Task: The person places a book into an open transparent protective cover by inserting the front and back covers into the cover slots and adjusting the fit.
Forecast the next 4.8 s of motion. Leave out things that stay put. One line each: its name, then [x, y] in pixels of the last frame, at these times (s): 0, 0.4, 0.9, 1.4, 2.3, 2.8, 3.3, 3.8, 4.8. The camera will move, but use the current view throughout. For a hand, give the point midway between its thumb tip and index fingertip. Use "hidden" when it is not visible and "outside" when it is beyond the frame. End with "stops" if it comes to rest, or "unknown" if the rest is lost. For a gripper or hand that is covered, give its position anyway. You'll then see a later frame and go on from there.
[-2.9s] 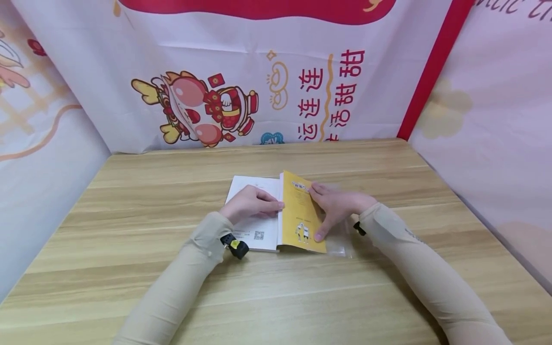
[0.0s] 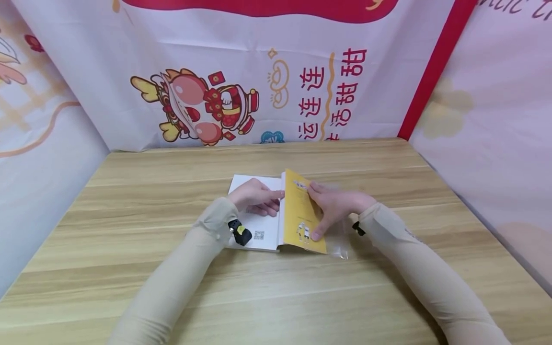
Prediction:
left hand: [278, 200] [278, 200] [281, 202] [282, 204] [282, 208] stops

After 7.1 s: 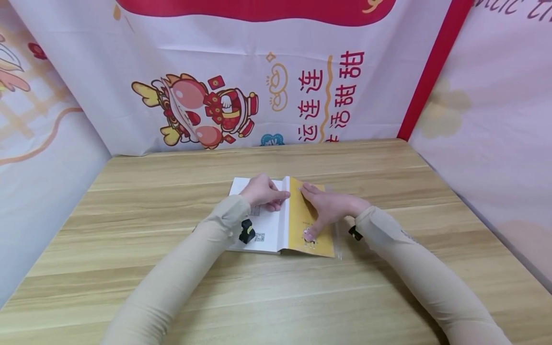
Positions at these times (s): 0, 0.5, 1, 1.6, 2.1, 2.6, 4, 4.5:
left hand: [281, 199] [281, 200] [281, 202] [281, 205] [281, 212] [281, 213] [280, 210] [280, 207]

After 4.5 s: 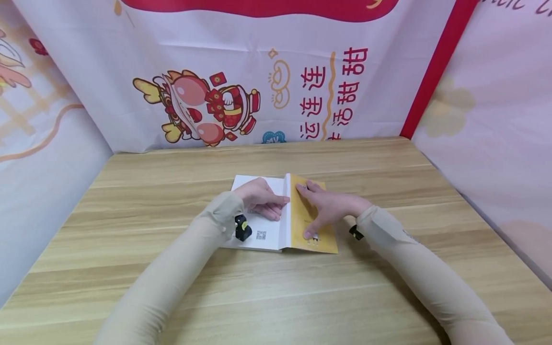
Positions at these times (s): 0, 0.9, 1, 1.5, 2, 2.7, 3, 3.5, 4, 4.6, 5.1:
transparent plastic book cover: [311, 216] [313, 216] [312, 216] [312, 216] [312, 216] [314, 210] [314, 210] [311, 209] [308, 208] [306, 206] [303, 205]
left hand: [281, 205] [282, 207] [282, 206] [282, 207] [282, 207] [281, 206] [282, 206] [281, 205] [298, 187] [321, 188] [322, 197]
right hand: [295, 208] [293, 207] [296, 203] [331, 175] [331, 173] [325, 177] [324, 177] [322, 177] [319, 176] [316, 171] [314, 170]

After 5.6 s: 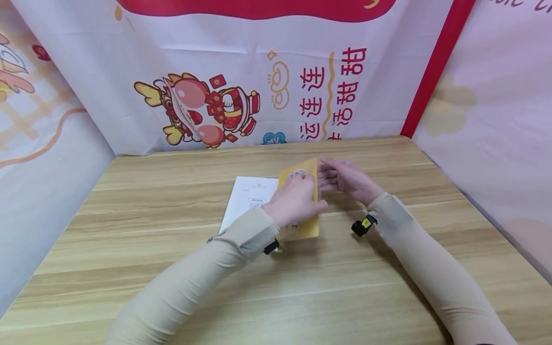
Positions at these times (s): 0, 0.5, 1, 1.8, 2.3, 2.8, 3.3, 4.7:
yellow paperback book: [275, 209] [267, 210] [260, 211] [256, 212] stops
transparent plastic book cover: [298, 204] [286, 207] [276, 208] [268, 209] [263, 209] [258, 208] [255, 208] [254, 212]
left hand: [316, 193] [301, 187] [287, 183] [260, 166] [251, 171] [244, 176] [236, 183] [235, 194]
right hand: [313, 166] [311, 169] [309, 171] [308, 176] [308, 179] [309, 180] [310, 179] [303, 183]

